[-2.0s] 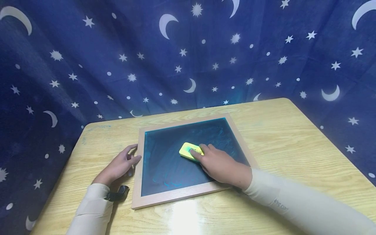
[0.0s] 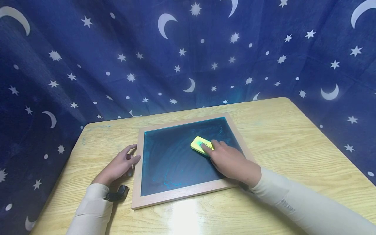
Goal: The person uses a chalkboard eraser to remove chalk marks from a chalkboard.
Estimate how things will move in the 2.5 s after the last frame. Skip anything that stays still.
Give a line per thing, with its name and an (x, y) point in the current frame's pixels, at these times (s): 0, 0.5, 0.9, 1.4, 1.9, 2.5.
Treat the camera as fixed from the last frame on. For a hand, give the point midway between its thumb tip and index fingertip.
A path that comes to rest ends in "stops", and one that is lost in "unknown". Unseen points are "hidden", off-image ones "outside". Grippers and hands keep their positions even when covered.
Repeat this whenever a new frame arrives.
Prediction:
yellow chalkboard eraser: (203, 146) (192, 153) (185, 163) (190, 156) (201, 149) (224, 132)
right hand: (208, 152) (197, 159) (190, 168) (196, 161) (205, 154) (227, 137)

